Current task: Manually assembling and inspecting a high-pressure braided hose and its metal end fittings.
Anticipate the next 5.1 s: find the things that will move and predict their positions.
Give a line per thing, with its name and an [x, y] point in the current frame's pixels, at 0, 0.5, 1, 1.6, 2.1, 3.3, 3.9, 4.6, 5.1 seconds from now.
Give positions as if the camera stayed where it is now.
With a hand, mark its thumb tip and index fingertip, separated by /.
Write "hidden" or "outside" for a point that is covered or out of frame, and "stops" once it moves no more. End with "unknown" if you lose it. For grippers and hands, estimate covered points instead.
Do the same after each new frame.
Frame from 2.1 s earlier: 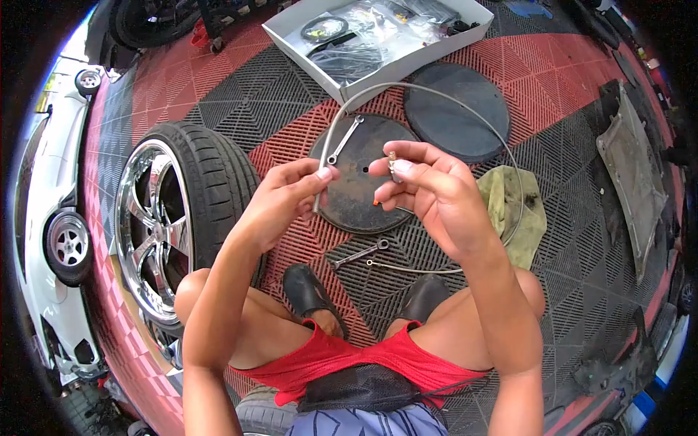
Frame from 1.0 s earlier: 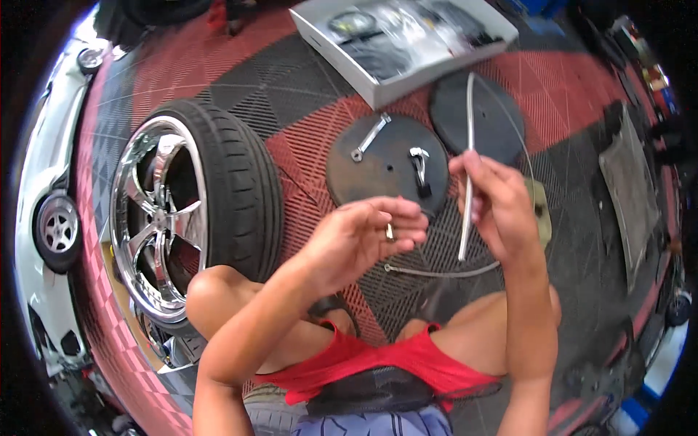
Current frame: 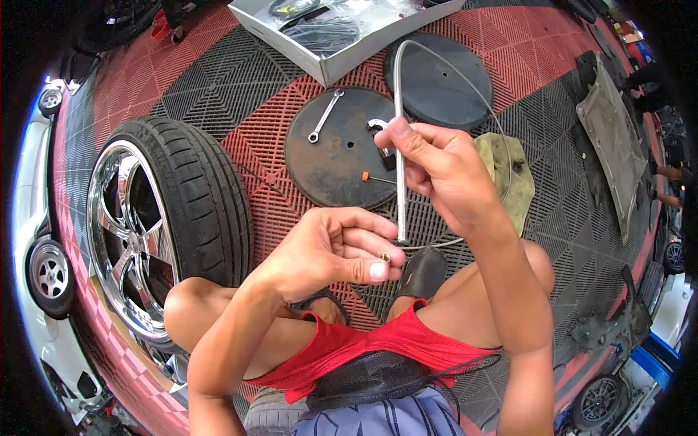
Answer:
silver hex socket nut: [386, 258] [387, 257] [387, 254] [385, 252] [387, 254] [383, 250] [375, 245] [371, 238] [372, 234]
metal end fitting with brass tip: hidden [419, 155] [418, 154] [417, 153] [418, 154] [422, 154] [439, 163] [432, 153] [431, 153]
left hand: [391, 271]/[393, 232] [392, 255]/[398, 227] [393, 260]/[394, 224] [386, 248]/[398, 223] [390, 252]/[395, 220] [383, 241]/[392, 213] [381, 252]/[373, 202] [374, 248]/[367, 201] [375, 237]/[371, 201]
right hand: [395, 121]/[379, 151] [377, 134]/[367, 155] unknown

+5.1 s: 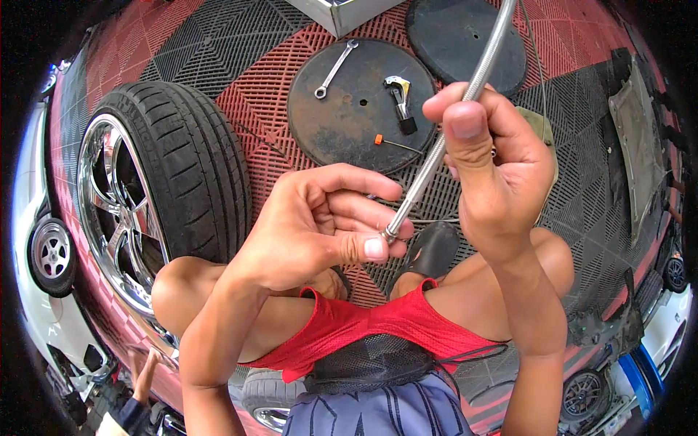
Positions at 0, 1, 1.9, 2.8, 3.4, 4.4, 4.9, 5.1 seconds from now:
braided steel hose: [507, 11] [524, 11] outside outside outside outside outside outside
silver hex socket nut: [389, 237] [387, 227] [394, 242] [395, 240] [394, 234] [399, 249] [395, 237] [400, 245]
metal end fitting with brass tip: [493, 153] [492, 161] hidden hidden hidden hidden [473, 152] [471, 150]
left hand: [394, 247]/[389, 188] [392, 235]/[383, 177] [400, 260]/[387, 188] [401, 258]/[388, 191] [401, 248]/[383, 189] [405, 266]/[396, 196] [398, 256]/[386, 191] [400, 264]/[391, 198]
right hand: [462, 117]/[423, 107] [456, 116]/[430, 109] [502, 171]/[467, 126] [480, 147]/[457, 122] [464, 148]/[449, 136] [464, 159]/[448, 128] [488, 97]/[472, 77] [491, 81]/[460, 91]

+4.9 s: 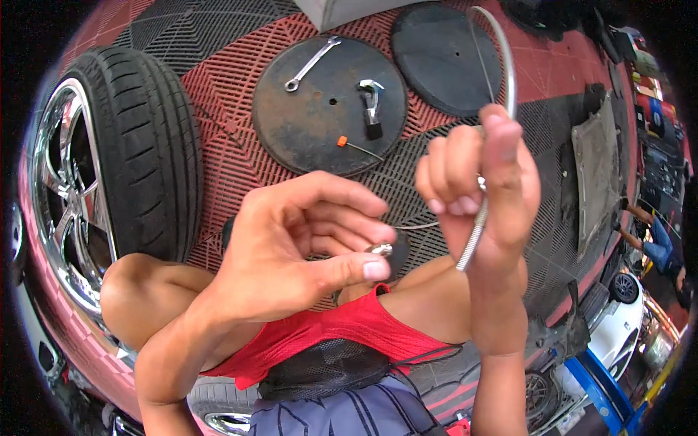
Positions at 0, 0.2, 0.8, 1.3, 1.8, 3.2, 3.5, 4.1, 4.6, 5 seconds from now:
braided steel hose: [478, 9] [488, 16] [461, 13] [454, 17] [466, 25] [520, 19] [524, 22] [492, 11] outside [442, 6]
silver hex socket nut: [381, 251] [384, 259] [396, 262] [396, 258] [388, 252] [381, 232] [381, 231] [380, 238] [387, 252] [381, 247]
left hand: [384, 271]/[374, 202] [384, 278]/[377, 210] [392, 274]/[397, 219] [398, 261]/[402, 241] [379, 223]/[387, 239] [378, 237]/[389, 221] [375, 237]/[388, 214] [367, 246]/[382, 221] [384, 260]/[390, 230] [389, 255]/[393, 243]
right hand: [511, 137]/[492, 111] [512, 121]/[480, 122] [432, 123]/[433, 126] [417, 114]/[413, 110] [411, 118]/[422, 122] [418, 120]/[442, 149] [440, 116]/[460, 164] [441, 131]/[462, 176] [506, 158]/[455, 172] [412, 125]/[396, 161]

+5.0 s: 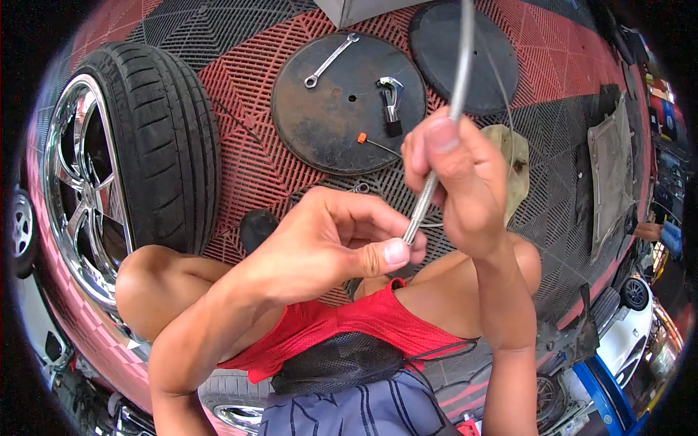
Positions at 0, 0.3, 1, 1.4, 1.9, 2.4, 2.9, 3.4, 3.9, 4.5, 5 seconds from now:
braided steel hose: [468, 9] [479, 23] [525, 48] [503, 34] [511, 40] [531, 62] [526, 93] [452, 88] [437, 74] [434, 69] [431, 69]
silver hex socket nut: [405, 245] [413, 235] [429, 200] [402, 151] [420, 143] [463, 173] [447, 193] [375, 234] [356, 182] [387, 220] [385, 217]
metal end fitting with brass tip: hidden hidden [463, 151] [455, 157] [465, 178] [497, 181] [522, 184] [449, 248] [514, 207] [440, 235] [434, 235]
left hand: [413, 254]/[415, 241] [417, 230]/[426, 237] [428, 177]/[439, 176] [390, 124]/[409, 133] [426, 139]/[426, 140] [453, 172]/[481, 125] [436, 205]/[443, 181] [371, 256]/[366, 216] [358, 200]/[358, 165] [372, 235]/[391, 196] [364, 227]/[388, 197]
right hand: [439, 126]/[421, 161] [417, 132]/[409, 178] [484, 110]/[433, 127] [455, 169]/[424, 137] [424, 167]/[418, 160] [472, 182]/[456, 185] [522, 181]/[497, 160] [455, 261]/[446, 233] [534, 222]/[504, 175] [435, 250]/[436, 217] [428, 248]/[435, 215]

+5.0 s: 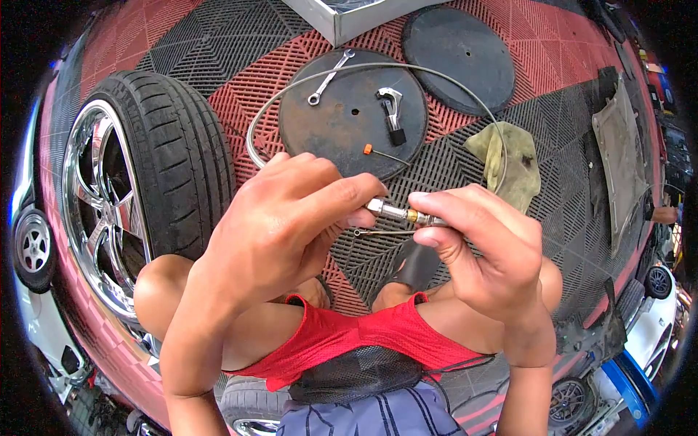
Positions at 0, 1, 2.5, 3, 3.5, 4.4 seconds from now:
braided steel hose: [398, 65] [404, 80] [421, 99] [423, 99] [416, 100] [395, 95]
silver hex socket nut: [375, 206] [368, 195] [363, 193] [365, 194] [367, 195] [373, 195]
metal end fitting with brass tip: [422, 218] [413, 203] [424, 191] [419, 200] stops
left hand: [357, 217]/[376, 187] [352, 207]/[353, 185] [375, 203]/[361, 192] [376, 202]/[362, 191] [377, 202]/[364, 192] [380, 202]/[366, 196]
right hand: [420, 232]/[420, 197] [422, 215]/[416, 188] [422, 210]/[424, 176] [415, 216]/[420, 185] stops

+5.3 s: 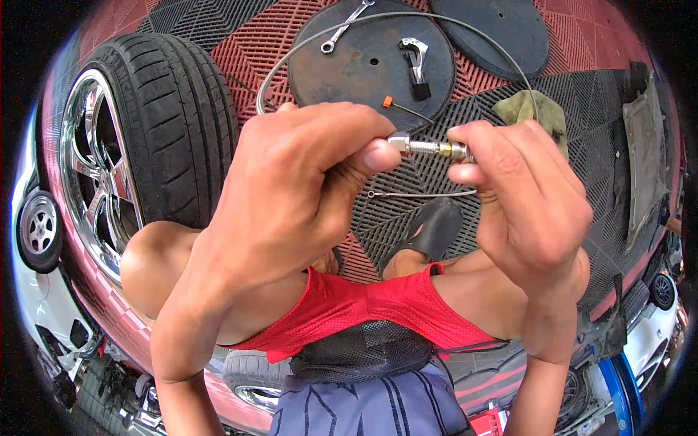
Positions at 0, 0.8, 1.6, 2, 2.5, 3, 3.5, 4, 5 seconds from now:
braided steel hose: [404, 14] [386, 8] [393, 9] [384, 7] outside [353, 12] [298, 49] [282, 62] [275, 82]
silver hex socket nut: [398, 143] [391, 140] [385, 158] [386, 163] [384, 154] hidden hidden hidden hidden
metal end fitting with brass tip: [455, 152] [442, 151] [424, 167] [423, 170] [423, 158] [423, 176] [411, 216] [403, 217] [404, 223]
left hand: [391, 151]/[374, 140] [360, 153]/[373, 132] [346, 169]/[370, 148] [346, 178]/[365, 155] [332, 170]/[367, 145] [344, 192]/[355, 171] [359, 228]/[352, 213] [356, 224]/[344, 217] [366, 229]/[350, 218]
right hand: [475, 157]/[462, 131] [450, 157]/[447, 138] [436, 171]/[431, 151] [429, 173]/[423, 158] [425, 160]/[414, 150] [439, 193]/[424, 163] [430, 220]/[413, 206] [412, 221]/[410, 227] [409, 226]/[403, 215]

